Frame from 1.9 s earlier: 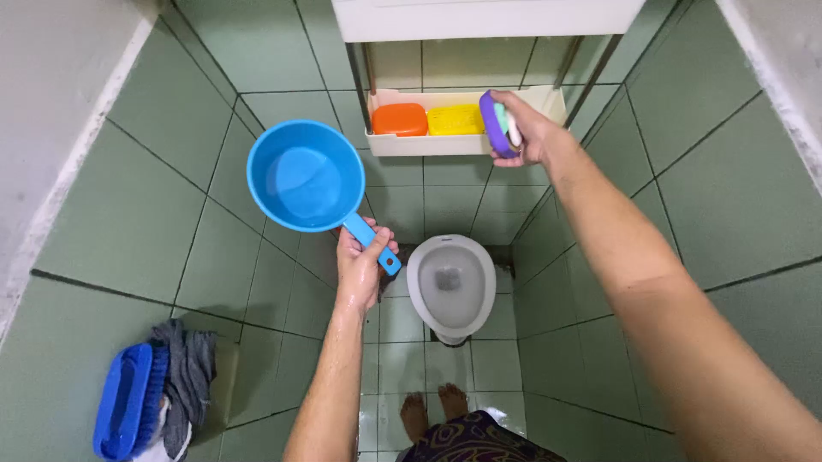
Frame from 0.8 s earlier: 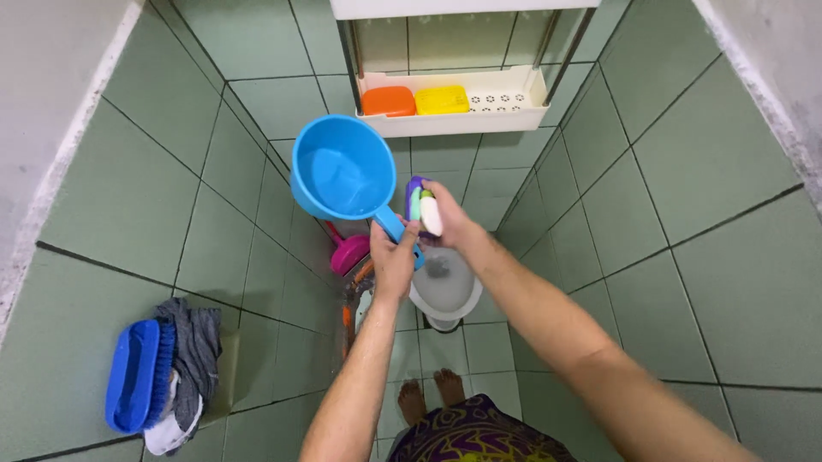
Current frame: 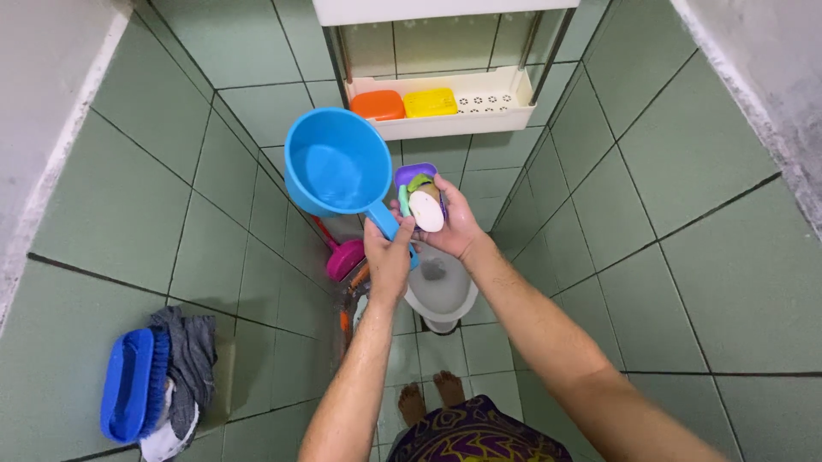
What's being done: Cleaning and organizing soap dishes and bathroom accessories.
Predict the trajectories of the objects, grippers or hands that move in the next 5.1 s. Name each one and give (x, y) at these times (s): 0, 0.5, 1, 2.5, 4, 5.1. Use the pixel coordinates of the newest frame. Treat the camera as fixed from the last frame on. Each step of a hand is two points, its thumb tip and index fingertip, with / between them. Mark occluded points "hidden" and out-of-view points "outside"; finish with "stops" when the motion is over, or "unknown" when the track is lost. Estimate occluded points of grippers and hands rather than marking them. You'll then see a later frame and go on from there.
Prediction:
blue plastic water dipper: (339, 163) (316, 167) (294, 160) (308, 130) (317, 155) (324, 159)
purple soap dish base: (417, 189) (429, 169) hidden (379, 260) (394, 224) (369, 263)
bunch of soap bars: (423, 207) (425, 187) hidden hidden hidden hidden
left hand: (410, 220)/(397, 215) (394, 220)/(380, 216) (373, 212)/(358, 210) (373, 192)/(369, 177) (370, 218)/(365, 205) (364, 231)/(362, 212)
right hand: (439, 174)/(401, 189) (437, 178)/(406, 169) outside (365, 241)/(360, 247) (397, 211)/(381, 211) (360, 268)/(350, 256)

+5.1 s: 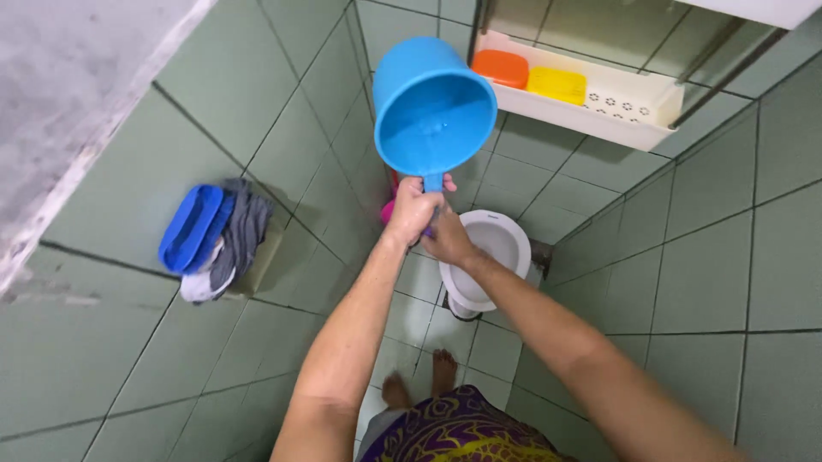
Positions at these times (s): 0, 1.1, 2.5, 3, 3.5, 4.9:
blue plastic water dipper: (434, 113) (322, 272) outside outside (306, 402) (410, 64)
purple soap dish base: (429, 231) (373, 348) outside outside (352, 320) (402, 229)
left hand: (441, 198)/(447, 180) (351, 313)/(340, 301) outside outside (326, 425)/(325, 417) (436, 133)/(422, 148)
right hand: (418, 233)/(414, 217) (342, 343)/(346, 332) outside outside (347, 308)/(333, 316) (390, 201)/(393, 182)

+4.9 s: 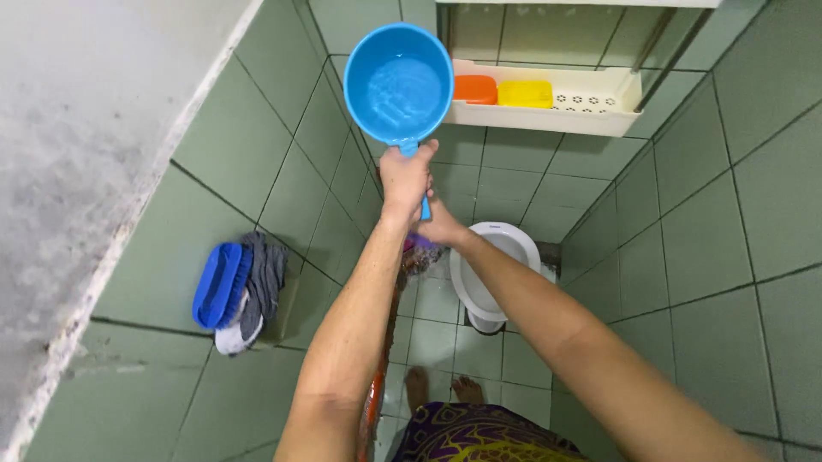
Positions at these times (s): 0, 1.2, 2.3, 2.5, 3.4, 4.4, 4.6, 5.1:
blue plastic water dipper: (398, 86) (270, 60) (401, 154) (430, 139) outside outside (569, 33) (569, 33)
purple soap dish base: (420, 240) hidden (482, 199) (512, 163) (587, 80) stops
left hand: (434, 142)/(424, 158) (422, 141)/(416, 154) (412, 210)/(407, 218) (428, 205)/(423, 215) (507, 157)/(497, 167) (494, 76)/(516, 111) (506, 131)/(511, 145) (657, 102)/(648, 111)
right hand: (404, 216)/(403, 197) (394, 222)/(391, 210) (479, 211)/(472, 194) (511, 175)/(507, 161) (552, 145)/(556, 121) (515, 143)/(547, 109) (524, 150)/(549, 119) (667, 98)/(662, 89)

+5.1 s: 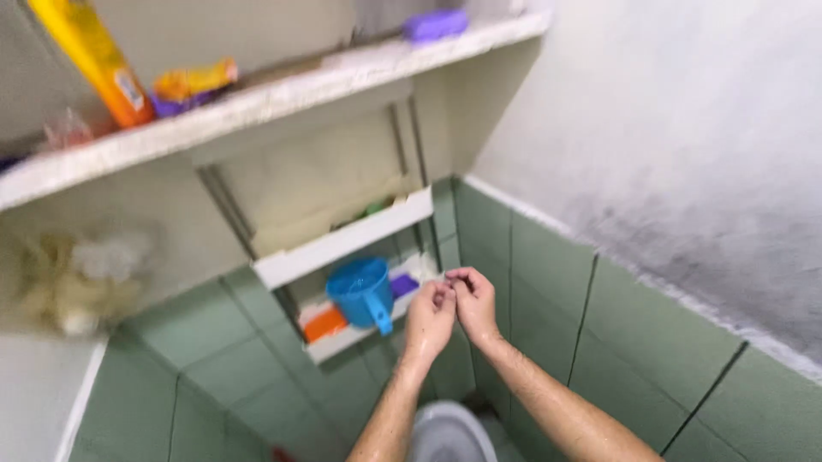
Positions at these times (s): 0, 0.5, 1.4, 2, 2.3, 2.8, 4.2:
blue plastic water dipper: (361, 290) (361, 290) (361, 290) (361, 290) (374, 279) (382, 285) (199, 461)
purple slotted soap tray: (435, 24) (419, 23) (486, 269) (486, 378) (456, 373) (428, 395) outside
left hand: (450, 291)/(449, 297) (402, 30)/(396, 10) (438, 285)/(463, 295) (411, 375)/(433, 372) (360, 300)/(397, 301) (407, 323)/(410, 323) (295, 446)/(296, 445)
right hand: (456, 280)/(449, 277) (405, 25)/outside (487, 309)/(510, 297) (488, 381)/(480, 374) (461, 372)/(457, 364) (419, 373)/(414, 374) (321, 454)/outside

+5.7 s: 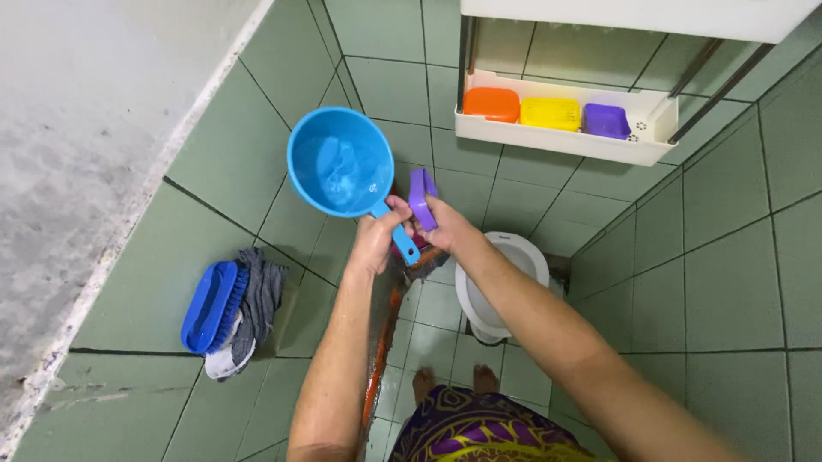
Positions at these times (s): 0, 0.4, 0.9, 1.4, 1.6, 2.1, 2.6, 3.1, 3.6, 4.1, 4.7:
blue plastic water dipper: (340, 163) (335, 171) (339, 165) (334, 163) (341, 154) (338, 119) (344, 112) (344, 103) (356, 111) (355, 96) (371, 116)
purple slotted soap tray: (423, 199) (423, 200) (422, 200) (420, 193) (417, 208) (405, 241) (406, 233) (400, 232) (394, 241) (408, 232) (412, 245)
left hand: (409, 211)/(408, 209) (412, 206)/(401, 204) (408, 211)/(402, 205) (402, 201)/(399, 203) (404, 198)/(401, 199) (408, 171)/(407, 170) (410, 167)/(411, 163) (412, 161)/(411, 162) (415, 163)/(412, 167) (415, 151)/(412, 159) (431, 160)/(427, 166)
right hand: (423, 185)/(397, 200) (421, 188)/(412, 196) (423, 187)/(421, 193) (427, 175)/(418, 184) (424, 201)/(416, 193) (402, 233)/(395, 216) (416, 235)/(414, 227) (407, 230)/(407, 223) (390, 214)/(390, 219) (408, 220)/(409, 216) (410, 219)/(406, 226)

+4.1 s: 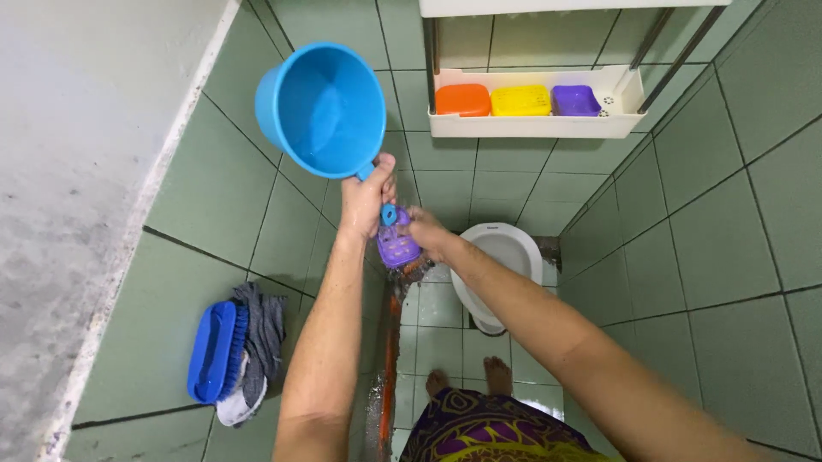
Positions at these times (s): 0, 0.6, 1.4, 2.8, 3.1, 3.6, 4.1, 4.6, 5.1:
blue plastic water dipper: (324, 112) (341, 129) (363, 179) (394, 146) (373, 149) (396, 168) (338, 215) (364, 220) (368, 211)
purple soap dish base: (575, 101) (575, 101) (575, 101) (481, 140) (453, 168) (437, 204) (420, 204) (413, 241) (450, 214)
purple slotted soap tray: (397, 239) (403, 251) (442, 200) (469, 178) (446, 199) (433, 220) (421, 221) (421, 255) (464, 233)
left hand: (392, 158)/(389, 166) (409, 164)/(405, 171) (428, 202)/(421, 197) (462, 179)/(453, 176) (434, 198)/(426, 200) (422, 226)/(409, 226) (395, 224)/(398, 223) (415, 233)/(428, 225) (424, 225)/(430, 213)
right hand: (395, 227)/(396, 223) (397, 226)/(394, 233) (447, 179)/(444, 172) (491, 155)/(486, 168) (452, 200)/(446, 202) (438, 212)/(442, 217) (431, 217)/(428, 207) (435, 251)/(435, 247) (468, 226)/(464, 223)

